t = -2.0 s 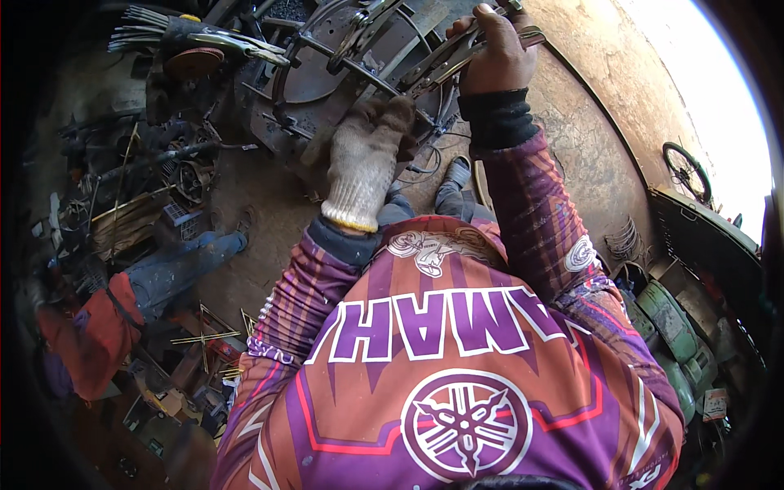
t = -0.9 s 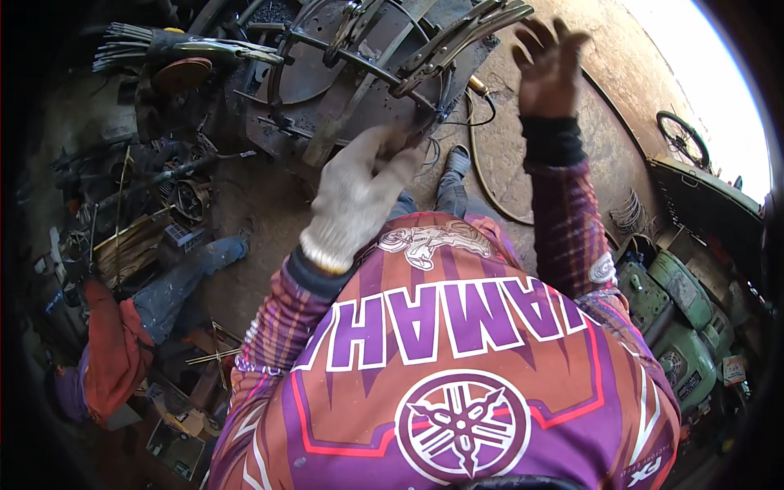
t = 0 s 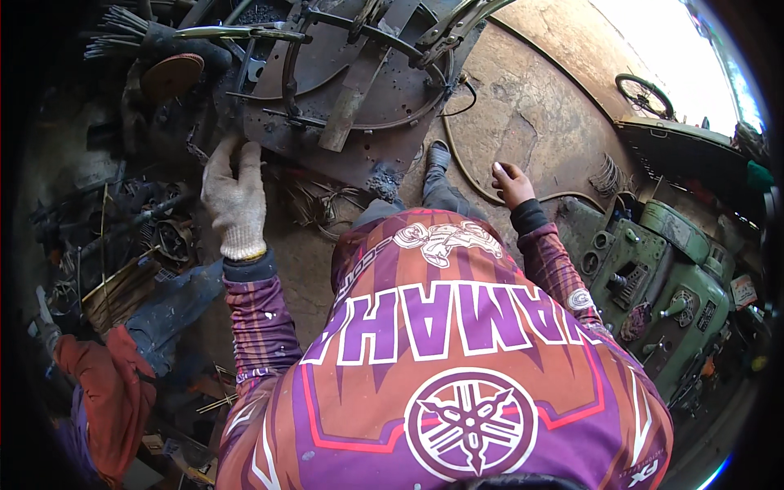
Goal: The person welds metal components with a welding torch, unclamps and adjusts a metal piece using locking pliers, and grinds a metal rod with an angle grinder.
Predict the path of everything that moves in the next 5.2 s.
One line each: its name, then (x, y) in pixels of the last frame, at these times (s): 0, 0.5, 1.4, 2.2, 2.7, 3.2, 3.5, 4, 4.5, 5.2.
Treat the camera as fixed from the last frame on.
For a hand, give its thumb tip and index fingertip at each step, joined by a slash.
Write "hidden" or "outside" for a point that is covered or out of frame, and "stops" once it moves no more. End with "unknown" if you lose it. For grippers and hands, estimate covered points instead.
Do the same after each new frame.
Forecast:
curved metal rod: (294, 96) (294, 96) (301, 86) (392, 179) (375, 153) (364, 124) (368, 123) (356, 113) (368, 107) (372, 100)
left hand: (253, 145)/(239, 136) (248, 174)/(237, 168) (251, 100)/(258, 92) (344, 196)/(371, 168) (316, 145)/(322, 135) (319, 118)/(330, 109) (325, 115)/(334, 107) (330, 102)/(339, 103) (328, 97)/(346, 102) (350, 129)/(343, 116)
right hand: (494, 164)/(494, 165) (492, 185)/(494, 186) (481, 184)/(484, 183) (414, 157)/(394, 173) (426, 131)/(407, 147) (425, 113)/(402, 118) (429, 111)/(406, 117) (427, 107)/(410, 114) (435, 100)/(417, 109) (425, 92)/(406, 101)

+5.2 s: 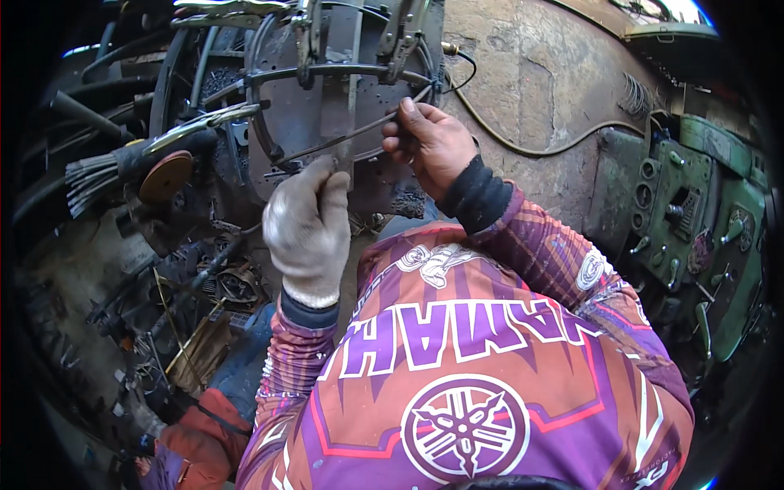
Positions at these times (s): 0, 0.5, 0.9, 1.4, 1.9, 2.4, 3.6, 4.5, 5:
left hand: (345, 174)/(332, 164) (334, 152)/(336, 135) (313, 150)/(295, 141) (297, 157)/(293, 145) (300, 160)/(291, 147) (300, 159)/(296, 145) (315, 167)/(296, 154) (312, 160)/(307, 143) (312, 165)/(302, 155)
right hand: (408, 97)/(394, 113) (399, 101)/(379, 114) (391, 102)/(370, 118) (394, 104)/(365, 114) (399, 104)/(369, 116) (395, 104)/(366, 114) (395, 111)/(369, 118) (403, 103)/(376, 109) (400, 109)/(377, 117)

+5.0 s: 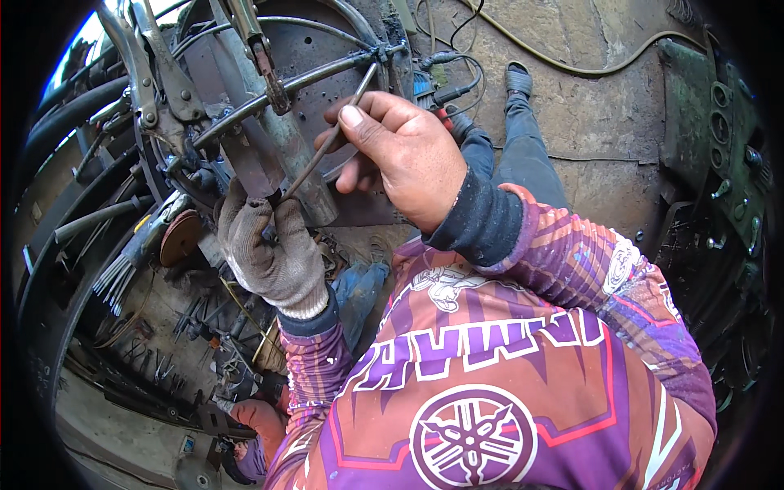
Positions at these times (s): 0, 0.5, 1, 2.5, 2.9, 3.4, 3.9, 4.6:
curved metal rod: (316, 159) (314, 240) (370, 240) (390, 90) (466, 142) (476, 106) (526, 34) (524, 26)
left hand: (285, 202)/(261, 208) (307, 242)/(293, 238) (357, 262)/(353, 244) (399, 103)/(384, 89) (469, 189)/(450, 150) (477, 161)/(458, 99) (539, 47)/(521, 45) (546, 30)/(538, 25)
right hand: (343, 111)/(326, 127) (336, 195)/(320, 199) (382, 177)/(370, 181) (518, 33)/(512, 35) (522, 62)/(488, 73) (488, 51)/(494, 72) outside outside

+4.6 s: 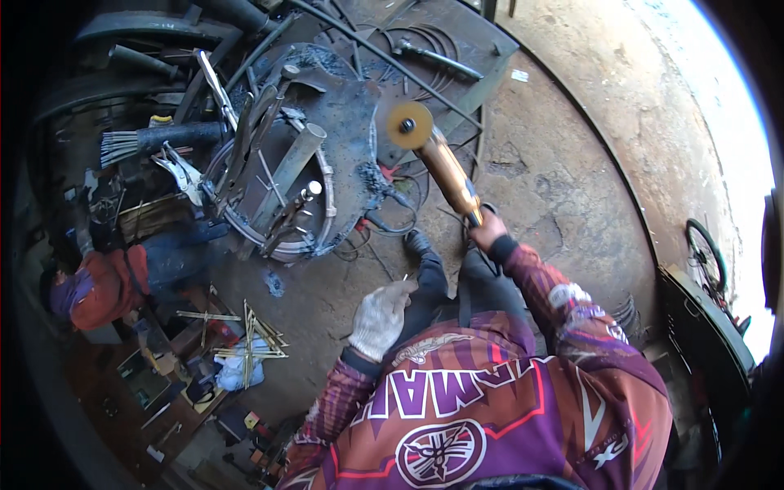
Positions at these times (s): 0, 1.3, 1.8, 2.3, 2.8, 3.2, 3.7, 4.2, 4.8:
curved metal rod: (404, 281) (456, 326) (445, 308) (432, 286) (357, 258) (384, 298) (288, 301) (325, 280) (329, 278)
orange angle grinder: (441, 162) (489, 220) (554, 257) (605, 279) (568, 278) (560, 274) (560, 279) (536, 279) (533, 277)
left hand: (407, 294)/(412, 286) (491, 289)/(513, 217) (546, 303)/(549, 256) (431, 295)/(449, 277) (332, 261)/(361, 247) (376, 301)/(392, 286) (347, 300)/(383, 292) (384, 286)/(410, 271) (396, 285)/(415, 273)
right hand: (469, 227)/(474, 215) (493, 335)/(489, 295) (520, 305)/(545, 200) (573, 291)/(587, 247) (543, 301)/(553, 259) (539, 298)/(548, 257) (537, 302)/(549, 258) (520, 306)/(545, 256) (519, 306)/(542, 254)

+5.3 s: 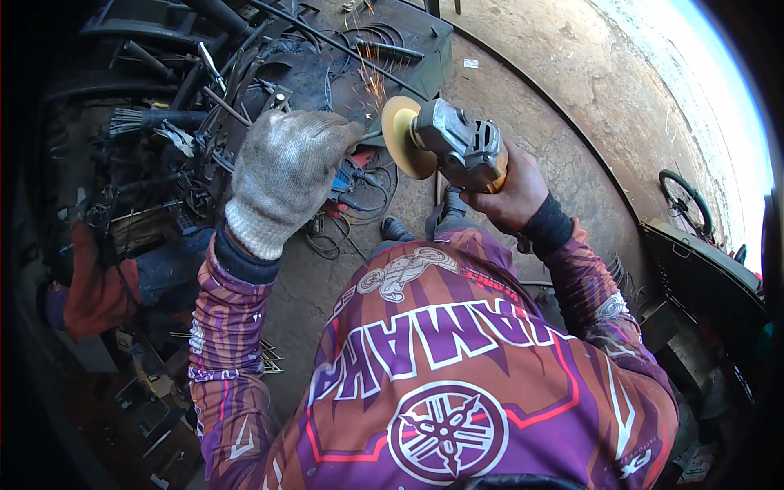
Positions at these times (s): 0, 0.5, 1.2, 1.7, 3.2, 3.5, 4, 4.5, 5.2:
left hand: (341, 148)/(355, 131) (332, 150)/(350, 133) (337, 153)/(350, 136) (331, 155)/(344, 138) (328, 153)/(343, 136) (328, 155)/(342, 136) (325, 152)/(348, 130) stops

